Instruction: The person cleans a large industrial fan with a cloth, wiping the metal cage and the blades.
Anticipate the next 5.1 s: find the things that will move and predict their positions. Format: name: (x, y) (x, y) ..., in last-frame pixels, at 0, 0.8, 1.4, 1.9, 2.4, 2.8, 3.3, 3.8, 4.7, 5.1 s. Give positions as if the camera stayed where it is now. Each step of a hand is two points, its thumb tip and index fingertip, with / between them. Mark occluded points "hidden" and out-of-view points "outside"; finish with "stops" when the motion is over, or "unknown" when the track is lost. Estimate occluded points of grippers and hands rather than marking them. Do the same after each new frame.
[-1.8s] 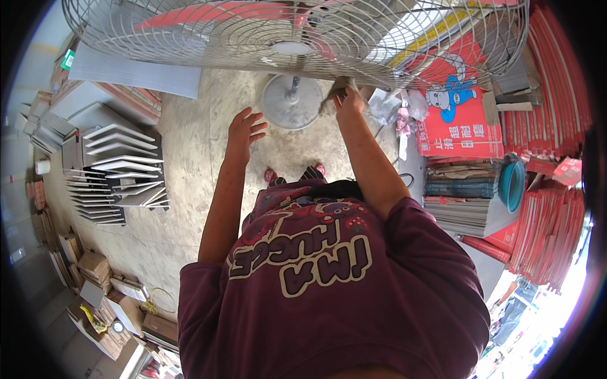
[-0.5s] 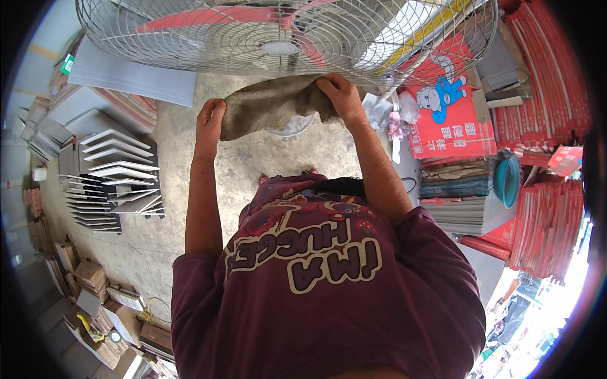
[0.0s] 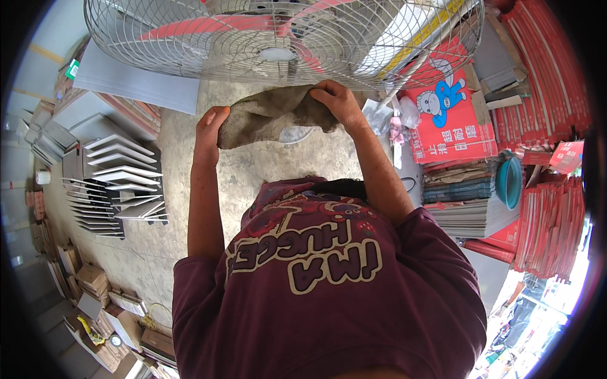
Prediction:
gray-brown cleaning cloth: (275, 114) (273, 108) (276, 89) (298, 72) (368, 50) (430, 45) (408, 79) (370, 89) (306, 90) (271, 89)
left hand: (225, 109)/(229, 111) (217, 112)/(223, 110) (209, 80)/(209, 81) (242, 69)/(239, 67) (294, 50)/(288, 37) (368, 43)/(366, 15) (382, 91)/(390, 68) (338, 102)/(339, 82) (270, 94)/(264, 85) (236, 86)/(236, 77)
right hand: (313, 93)/(314, 92) (326, 92)/(329, 85) (334, 79)/(339, 72) (345, 73)/(347, 65) (431, 55)/(437, 46) (495, 54)/(497, 49) (459, 80)/(458, 75) (411, 94)/(410, 89) (342, 97)/(344, 92) (310, 100)/(310, 93)

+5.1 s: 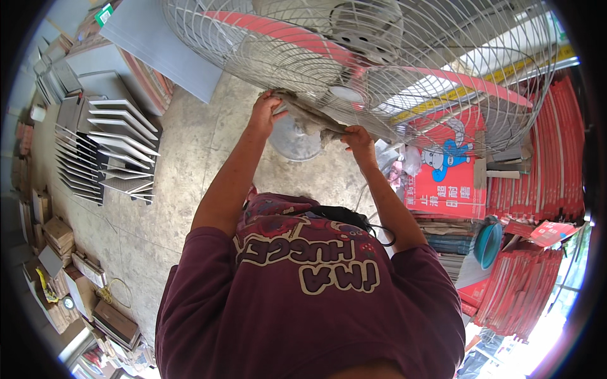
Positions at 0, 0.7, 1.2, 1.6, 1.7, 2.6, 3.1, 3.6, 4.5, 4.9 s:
gray-brown cleaning cloth: (310, 114) (209, 71) (217, 71) (249, 94) (254, 97) (355, 134) (333, 129) (297, 129) (330, 91) outside
left hand: (277, 100)/(277, 89) (179, 59)/(179, 47) (186, 54)/(197, 51) (220, 75)/(233, 75) (226, 79)/(239, 79) (330, 125)/(329, 126) (320, 129)/(310, 121) (271, 128)/(264, 117) (266, 88)/(243, 58) outside
right hand: (344, 137)/(345, 130) (240, 91)/(239, 82) (239, 89)/(239, 81) (267, 115)/(269, 108) (273, 116)/(275, 110) (382, 147)/(386, 147) (356, 136)/(359, 134) (325, 134)/(324, 130) (396, 124)/(400, 114) (529, 86)/(540, 78)

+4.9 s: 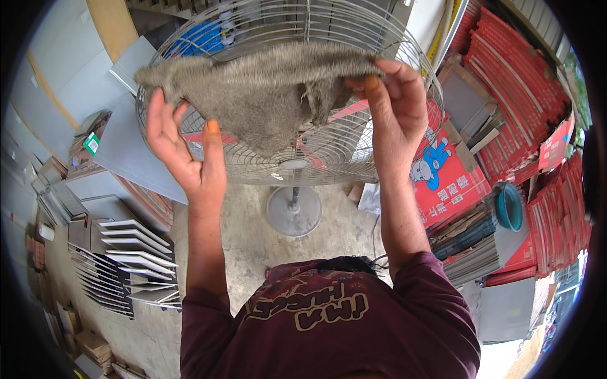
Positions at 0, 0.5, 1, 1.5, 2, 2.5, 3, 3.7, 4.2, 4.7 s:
gray-brown cleaning cloth: (261, 93) (258, 55) (261, 59) (330, 34) (301, 37) (291, 82) (280, 146) (270, 181) (264, 185) (269, 189)
left hand: (209, 122)/(159, 97) (220, 70)/(204, 35) (219, 79)/(208, 54) (310, 56)/(298, 5) (280, 66)/(260, 15) (275, 120)/(244, 87) (248, 164)/(243, 154) (253, 178)/(256, 165) (253, 181)/(256, 166) (256, 187)/(252, 165)
right hand: (371, 79)/(378, 63) (321, 56)/outside (331, 64)/(330, 31) (400, 39)/(408, 14) (364, 40)/(376, 15) (341, 109)/(349, 104) (312, 176)/(307, 173) (289, 190)/(290, 177) (284, 189)/(286, 179) (293, 177)/(298, 168)

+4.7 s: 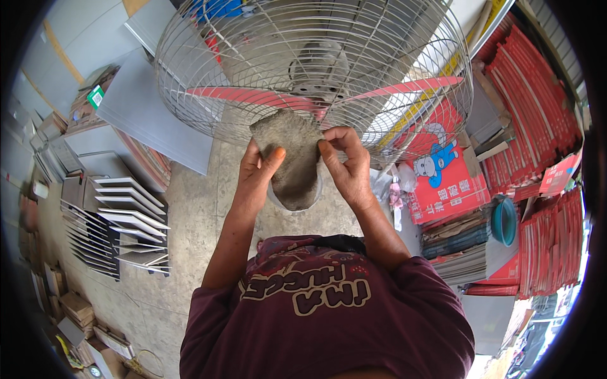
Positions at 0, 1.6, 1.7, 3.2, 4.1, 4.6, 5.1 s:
gray-brown cleaning cloth: (293, 154) (282, 168) (283, 170) (255, 109) (346, 94) (354, 135) (435, 101)
left hand: (281, 150)/(278, 127) (229, 162)/(231, 149) (228, 162)/(229, 150) (224, 135)/(211, 115) (288, 113)/(274, 80) (308, 136)/(306, 111) (395, 110)/(395, 70)
right hand: (320, 146)/(327, 138) (334, 174)/(333, 160) (334, 171)/(333, 158) (298, 122)/(299, 109) (406, 96)/(420, 85) (394, 132)/(399, 120) (486, 105)/(494, 100)

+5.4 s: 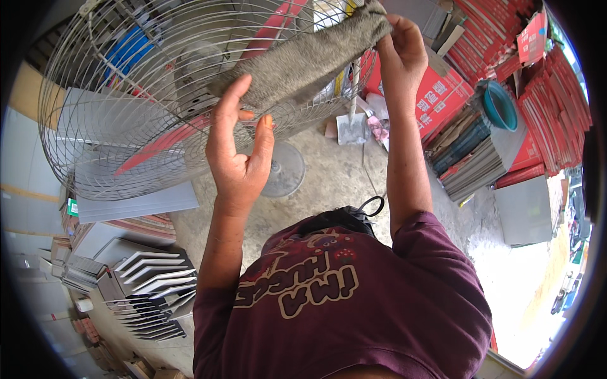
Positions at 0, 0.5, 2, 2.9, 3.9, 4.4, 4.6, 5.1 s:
gray-brown cleaning cloth: (302, 63) (326, 110) (237, 136) (118, 198) (256, 150) (259, 147) (227, 163) (202, 181)
left hand: (269, 119)/(246, 84) (300, 140)/(293, 117) (207, 167)/(186, 151) (101, 216)/(88, 212) (231, 174)/(220, 161) (235, 170)/(222, 159) (204, 181)/(193, 172) (183, 195)/(175, 190)
right hand: (380, 28)/(385, 19) (371, 93)/(373, 86) (303, 107)/(296, 91) (145, 180)/(132, 175) (293, 134)/(295, 127) (295, 133)/(298, 128) (261, 153)/(263, 147) (227, 172)/(228, 165)

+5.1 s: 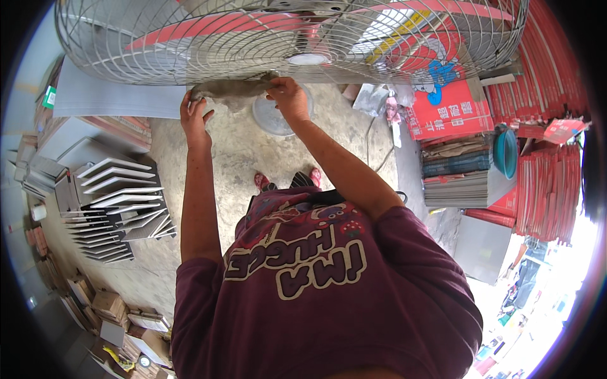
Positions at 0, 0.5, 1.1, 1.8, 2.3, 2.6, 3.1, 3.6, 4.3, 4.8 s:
gray-brown cleaning cloth: (232, 90) (308, 84) (374, 88) (383, 90) (342, 94) (308, 90) (249, 90) (305, 85) (392, 80) (412, 62)
left hand: (203, 100)/(190, 91) (277, 95)/(267, 83) (351, 105)/(344, 83) (370, 117)/(365, 88) (332, 116)/(321, 93) (295, 111)/(279, 92) (230, 98)/(213, 91) (278, 92)/(266, 80) (363, 92)/(356, 65) (352, 76)/(340, 41)
right hand: (270, 90)/(273, 84) (344, 83)/(346, 83) (407, 87)/(406, 88) (413, 87)/(414, 86) (369, 92)/(369, 90) (336, 89)/(336, 86) (283, 88)/(282, 86) (335, 88)/(335, 87) (424, 85)/(424, 84) (463, 74)/(462, 70)

